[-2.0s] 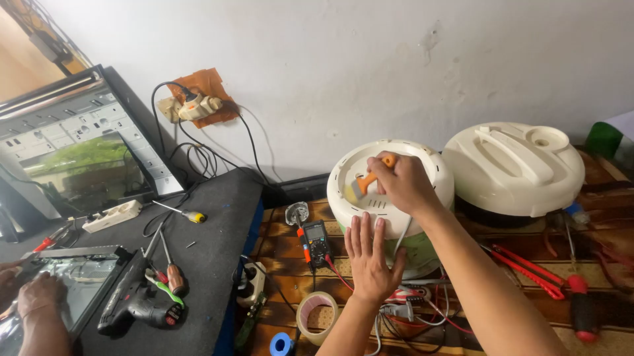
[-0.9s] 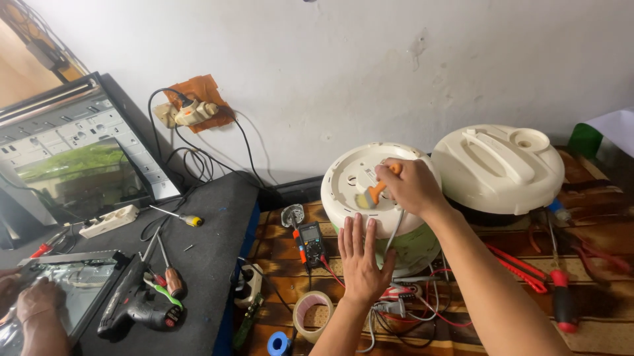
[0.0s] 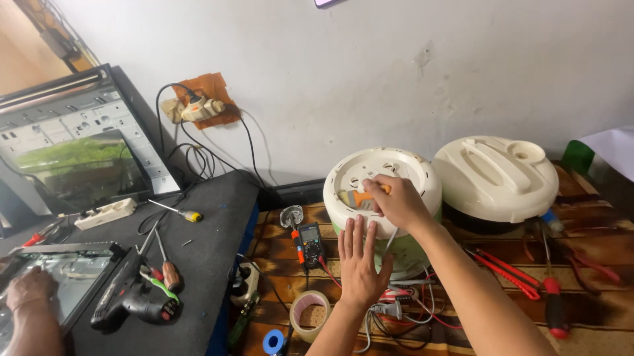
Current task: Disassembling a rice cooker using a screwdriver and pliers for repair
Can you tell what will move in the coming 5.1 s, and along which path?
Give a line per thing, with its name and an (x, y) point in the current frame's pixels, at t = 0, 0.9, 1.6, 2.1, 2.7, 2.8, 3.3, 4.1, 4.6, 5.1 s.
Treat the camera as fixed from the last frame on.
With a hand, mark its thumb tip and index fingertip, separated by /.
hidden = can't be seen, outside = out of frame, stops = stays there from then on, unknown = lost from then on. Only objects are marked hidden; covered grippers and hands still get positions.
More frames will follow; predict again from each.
orange-handled paintbrush: (368, 196) (375, 194) (382, 173) (383, 162) (451, 159) (466, 180) (445, 295) stops
red utility knife: (506, 274) (506, 274) (506, 274) (506, 274) (506, 274) (506, 274) (506, 274) (503, 264) (447, 228) (472, 208)
left hand: (390, 253)/(373, 223) (388, 253)/(372, 226) (390, 254)/(373, 225) (390, 252)/(370, 225) (399, 258)/(374, 223) (399, 259)/(373, 221) (408, 242)/(392, 213) (407, 240)/(394, 213) (417, 223)/(410, 210) (407, 227)/(417, 239)
right hand: (368, 178)/(368, 194) (371, 175)/(380, 198) (369, 176)/(372, 165) (374, 171)/(374, 155) (443, 157)/(444, 160) (452, 170)/(459, 185) (482, 231)/(484, 230) (481, 257)/(489, 246) (447, 244)/(442, 218) (473, 218)/(459, 192)

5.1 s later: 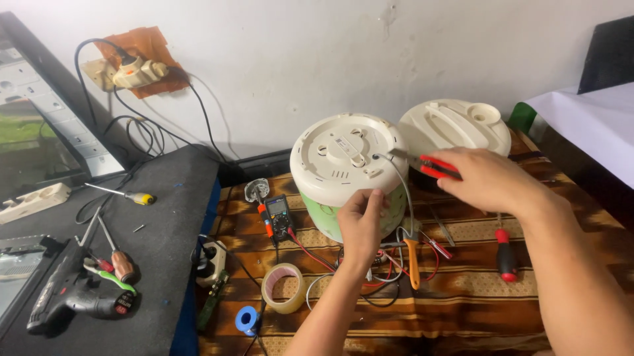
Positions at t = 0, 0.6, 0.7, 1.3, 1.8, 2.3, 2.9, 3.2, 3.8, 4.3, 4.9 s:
green and white rice cooker body: (350, 176) (356, 175) (356, 174) (365, 170) (359, 166) (359, 164) (359, 162) (360, 162) stops
red utility knife: (441, 170) (453, 153) (456, 148) (456, 163) (466, 179) (449, 179) (448, 182) (445, 192) (445, 186) stops
left hand: (377, 192)/(386, 203) (346, 172)/(297, 179) (339, 176)/(309, 173) (354, 151)/(330, 131) (395, 163)/(381, 157) (385, 165)/(373, 159) (383, 164)/(373, 159) (382, 160)/(372, 160) (376, 158)/(375, 158) stops
right hand: (440, 180)/(427, 155) (439, 153)/(419, 129) (442, 146)/(417, 124) (431, 145)/(414, 132) (434, 164)/(414, 149) (417, 152)/(406, 141) (416, 155)/(406, 148) (413, 163)/(405, 156) (417, 151)/(410, 143) (411, 154)/(402, 146) (414, 150)/(406, 142)

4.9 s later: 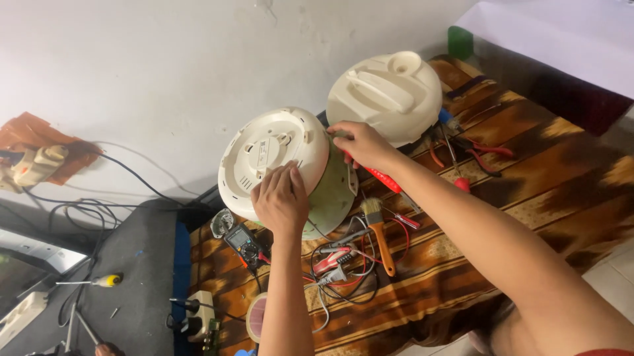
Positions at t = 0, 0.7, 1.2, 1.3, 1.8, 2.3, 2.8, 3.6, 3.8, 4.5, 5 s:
red utility knife: (371, 168) (373, 189) (370, 170) (370, 168) (371, 205) (353, 190) (360, 182) (360, 194) (362, 202) (363, 187) (373, 187)
right hand: (337, 138)/(328, 130) (340, 159)/(329, 148) (335, 138)/(327, 126) (340, 136)/(330, 126) (330, 177)/(320, 166) (332, 148)/(331, 142) (333, 144)/(331, 139) (338, 153)/(335, 149) (338, 158)/(336, 153) (334, 136)/(337, 137) (345, 129)/(348, 138)

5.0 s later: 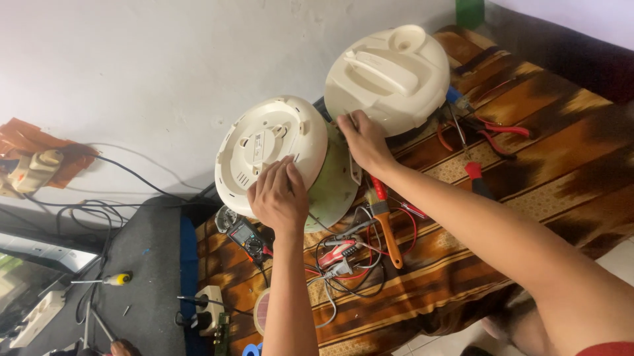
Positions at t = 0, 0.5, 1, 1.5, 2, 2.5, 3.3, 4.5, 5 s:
red utility knife: (372, 176) (363, 176) (367, 170) (363, 173) (368, 169) (375, 187) (364, 199) (367, 219) (368, 226)
right hand: (340, 116)/(344, 125) (335, 126)/(337, 116) (331, 136)/(324, 123) (329, 131)/(323, 120) (331, 129)/(326, 121) (334, 150)/(330, 138) (327, 154)/(321, 142) (326, 174)/(320, 164) (324, 184)/(316, 174)

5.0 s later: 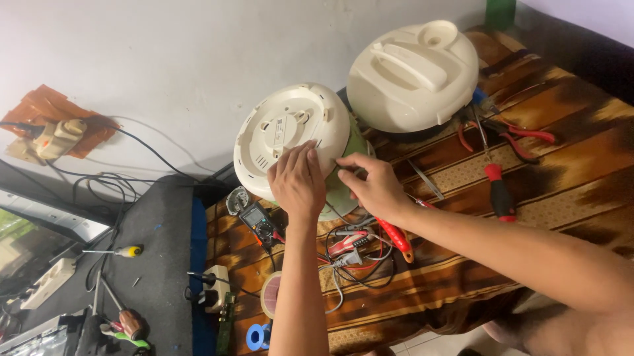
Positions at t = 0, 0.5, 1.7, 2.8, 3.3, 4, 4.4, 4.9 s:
green and white rice cooker body: (301, 152) (302, 153) (300, 156) (289, 158) stops
red utility knife: (384, 222) (386, 220) (407, 119) (412, 110) (412, 111) (415, 109) (416, 115) (406, 109)
left hand: (312, 150)/(315, 146) (313, 150)/(316, 146) (332, 155)/(321, 138) stops
right hand: (344, 175)/(336, 165) (346, 174)/(339, 164) (342, 113)/(336, 108) (345, 110)/(336, 103) (347, 109)/(338, 101) (345, 111)/(339, 102) (345, 114)/(338, 97) (345, 113)/(338, 105)

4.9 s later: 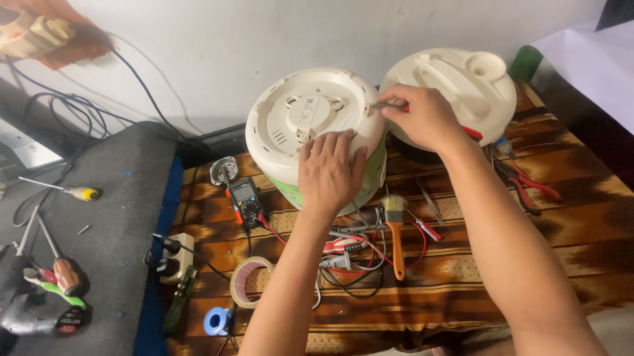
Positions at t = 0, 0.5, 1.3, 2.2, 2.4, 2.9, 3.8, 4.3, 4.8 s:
red utility knife: (451, 127) (444, 124) (459, 129) (416, 156) (420, 153) (419, 90) (425, 106) stops
left hand: (364, 149)/(351, 132) (366, 149)/(351, 133) (364, 148)/(351, 131) (356, 119)/(359, 121) (350, 114)/(353, 115) (331, 111)/(335, 110) (368, 138)/(353, 131) stops
right hand: (387, 111)/(381, 101) (385, 105)/(380, 93) (388, 110)/(380, 104) (391, 127)/(364, 128) (428, 124)/(373, 106) (376, 101)/(369, 82) (382, 112)/(377, 95) (379, 114)/(375, 103) (378, 117)/(376, 106)

